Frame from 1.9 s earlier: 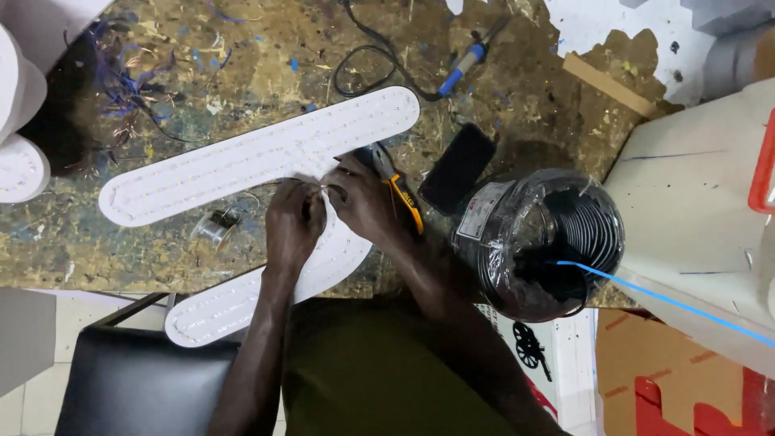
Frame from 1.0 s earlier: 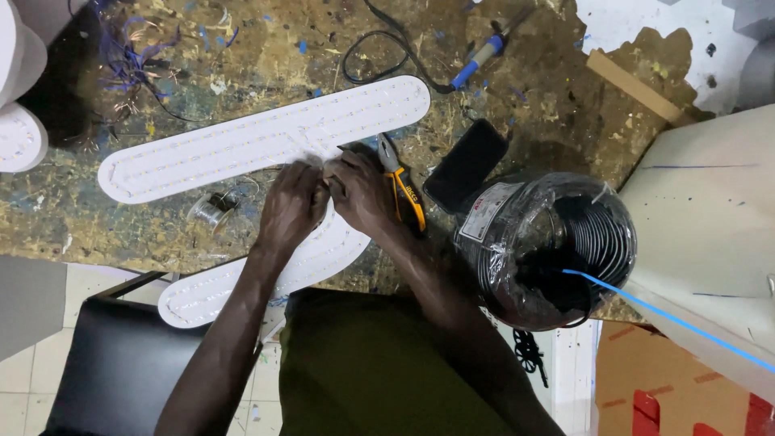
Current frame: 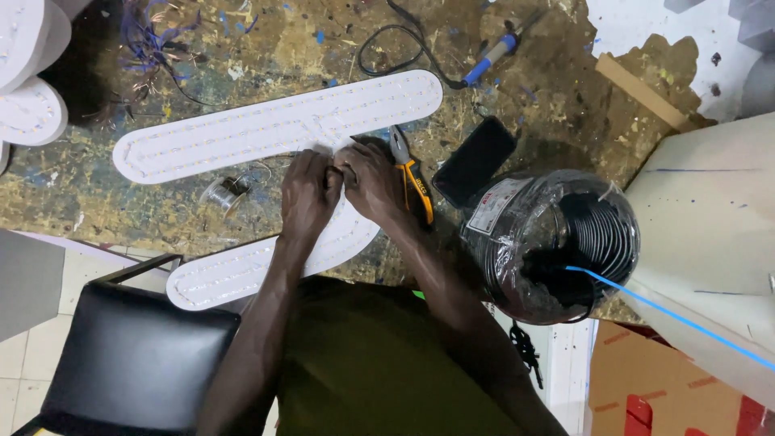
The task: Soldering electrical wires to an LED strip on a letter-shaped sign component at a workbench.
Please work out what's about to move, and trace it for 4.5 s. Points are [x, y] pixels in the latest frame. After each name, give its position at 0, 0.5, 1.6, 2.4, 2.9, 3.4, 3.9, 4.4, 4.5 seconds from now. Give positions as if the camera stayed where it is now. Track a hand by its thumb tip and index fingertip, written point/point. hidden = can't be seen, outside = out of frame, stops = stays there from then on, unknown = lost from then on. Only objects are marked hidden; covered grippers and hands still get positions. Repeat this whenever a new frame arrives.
blue soldering iron: [500, 48] [500, 48] [500, 48] outside [394, 98] [380, 100] [377, 100] stops
right hand: [341, 168]/[334, 165] [342, 170]/[335, 165] [365, 156]/[360, 136] [480, 1]/outside [417, 56]/[415, 58] [397, 61]/[396, 61] [393, 63]/[394, 67] [389, 68]/[390, 56] [390, 66]/[390, 57]

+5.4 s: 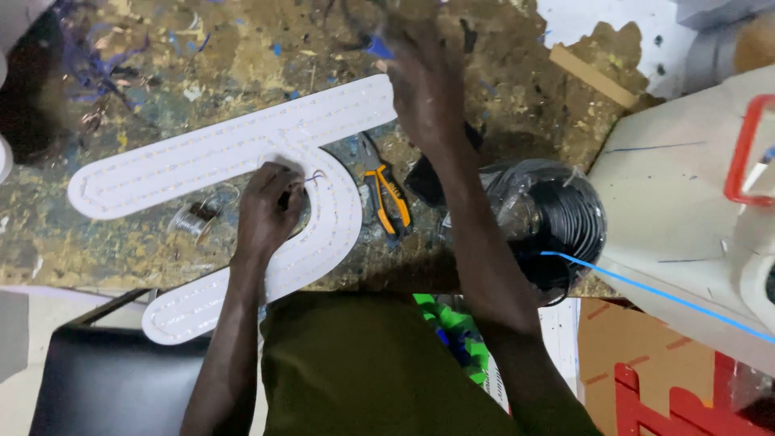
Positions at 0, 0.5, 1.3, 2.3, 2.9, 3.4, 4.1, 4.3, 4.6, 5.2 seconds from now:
blue soldering iron: [385, 46] [428, 58] [424, 62] [424, 62] [424, 62] [419, 67] [434, 74] [398, 104] [367, 119] [354, 130]
left hand: [297, 187]/[301, 175] [297, 189]/[298, 185] [302, 182]/[301, 182] [290, 175]/[287, 175] [271, 183]/[273, 178] [268, 177]/[268, 172] [282, 191]/[288, 189] [287, 188]/[286, 194] [283, 192]/[287, 189] [292, 189]/[288, 195]
right hand: [393, 61]/[381, 23] [391, 104]/[392, 58] [314, 182]/[310, 182] [313, 182]/[305, 178] [312, 183]/[307, 174] [424, 99]/[421, 61] [433, 59]/[444, 65] [398, 92]/[400, 96] [369, 107]/[373, 107] [352, 116]/[360, 111]

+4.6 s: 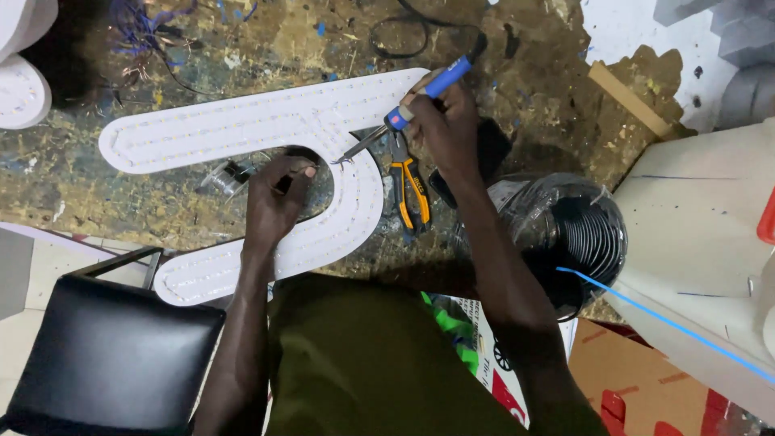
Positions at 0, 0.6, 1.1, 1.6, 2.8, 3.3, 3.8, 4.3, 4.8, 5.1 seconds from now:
blue soldering iron: [409, 108] [396, 116] [392, 115] [392, 114] [394, 114] [403, 110] [405, 107] [443, 95] stops
left hand: [311, 171]/[315, 169] [319, 169]/[314, 174] [320, 168]/[318, 172] [320, 166]/[318, 171] [324, 166]/[323, 165] [320, 166]/[317, 170] [301, 157]/[302, 163] [329, 169]/[323, 163] [339, 168]/[331, 169] [319, 164]/[326, 163]
right hand: [411, 96]/[415, 98] [394, 103]/[402, 99] [394, 104]/[400, 98] [392, 103]/[397, 98] [394, 103]/[400, 97] [401, 97]/[410, 92] [407, 93]/[412, 88] [449, 79]/[451, 73] stops

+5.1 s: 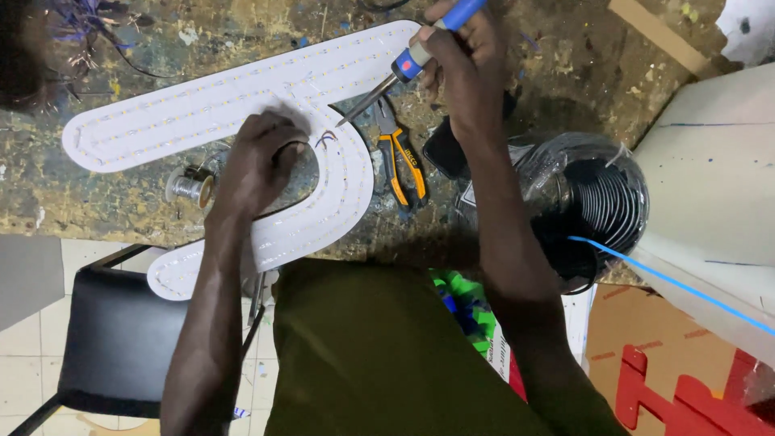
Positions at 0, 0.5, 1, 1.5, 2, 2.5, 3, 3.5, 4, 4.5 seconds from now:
blue soldering iron: [419, 55] [431, 76] [417, 79] [389, 92] [386, 95] [379, 98] stops
left hand: [298, 145]/[305, 143] [316, 146]/[319, 145] [315, 141]/[323, 145] [311, 143]/[319, 145] [318, 143]/[322, 143] stops
right hand: [431, 32]/[431, 23] [435, 55]/[432, 46] [419, 60]/[419, 52] [385, 77]/[393, 69] [385, 81]/[390, 72] [376, 88]/[383, 74] stops

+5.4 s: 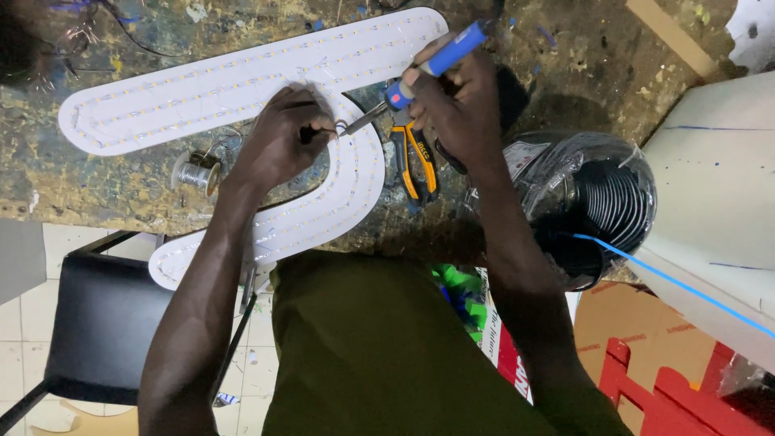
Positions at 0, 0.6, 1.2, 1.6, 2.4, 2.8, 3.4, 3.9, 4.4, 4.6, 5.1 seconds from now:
blue soldering iron: [412, 85] [438, 75] [447, 74] [444, 74] [471, 68] outside [427, 80] [364, 98] [488, 131] [480, 146] [429, 49]
left hand: [330, 133]/[334, 135] [333, 134]/[332, 137] [331, 130]/[327, 125] [325, 123]/[326, 122] [291, 140]/[280, 103] [304, 149]/[284, 130] [300, 147]/[305, 139] [322, 150]/[320, 143] [313, 137]/[311, 138] [311, 124]/[310, 122] [335, 110]/[346, 80]
right hand: [411, 71]/[422, 62] [441, 58]/[447, 52] [451, 58]/[454, 51] [448, 58]/[452, 51] [473, 49]/[473, 35] outside [377, 122]/[375, 115] [341, 152]/[328, 149] [438, 147]/[449, 138] [448, 138]/[463, 131] [391, 142]/[382, 99]

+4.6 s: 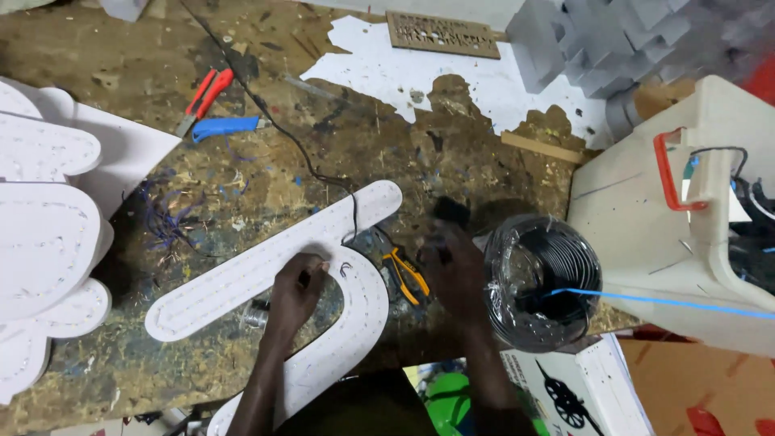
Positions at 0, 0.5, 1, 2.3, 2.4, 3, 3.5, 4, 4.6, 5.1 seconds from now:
white h-shaped LED sign letter: [317, 242] [317, 242] [317, 242] [317, 242] [317, 242] [314, 250] [282, 240] [287, 231] stops
blue soldering iron: [441, 236] [388, 193] [276, 199] [362, 230] [363, 232] [355, 237] [320, 196] [364, 190] [416, 202] [455, 188]
small spool of solder wire: [257, 315] [257, 315] [257, 315] hidden hidden [226, 276] [193, 308] [244, 289] [300, 269] [321, 222]
left hand: [326, 264]/[324, 264] [343, 244]/[345, 227] [305, 203]/[310, 203] [294, 321]/[280, 294] [289, 323]/[280, 298] [242, 265]/[238, 259] [210, 288]/[211, 288] [302, 303]/[290, 287] [310, 261]/[309, 264] [312, 205]/[312, 204]
right hand: [419, 238]/[427, 231] [384, 249]/[370, 227] [358, 269]/[359, 212] [405, 245]/[384, 235] [405, 251]/[389, 236] [386, 260]/[382, 244] [357, 208]/[350, 191] [405, 204]/[391, 201] [457, 221]/[438, 206] [490, 220]/[472, 203]

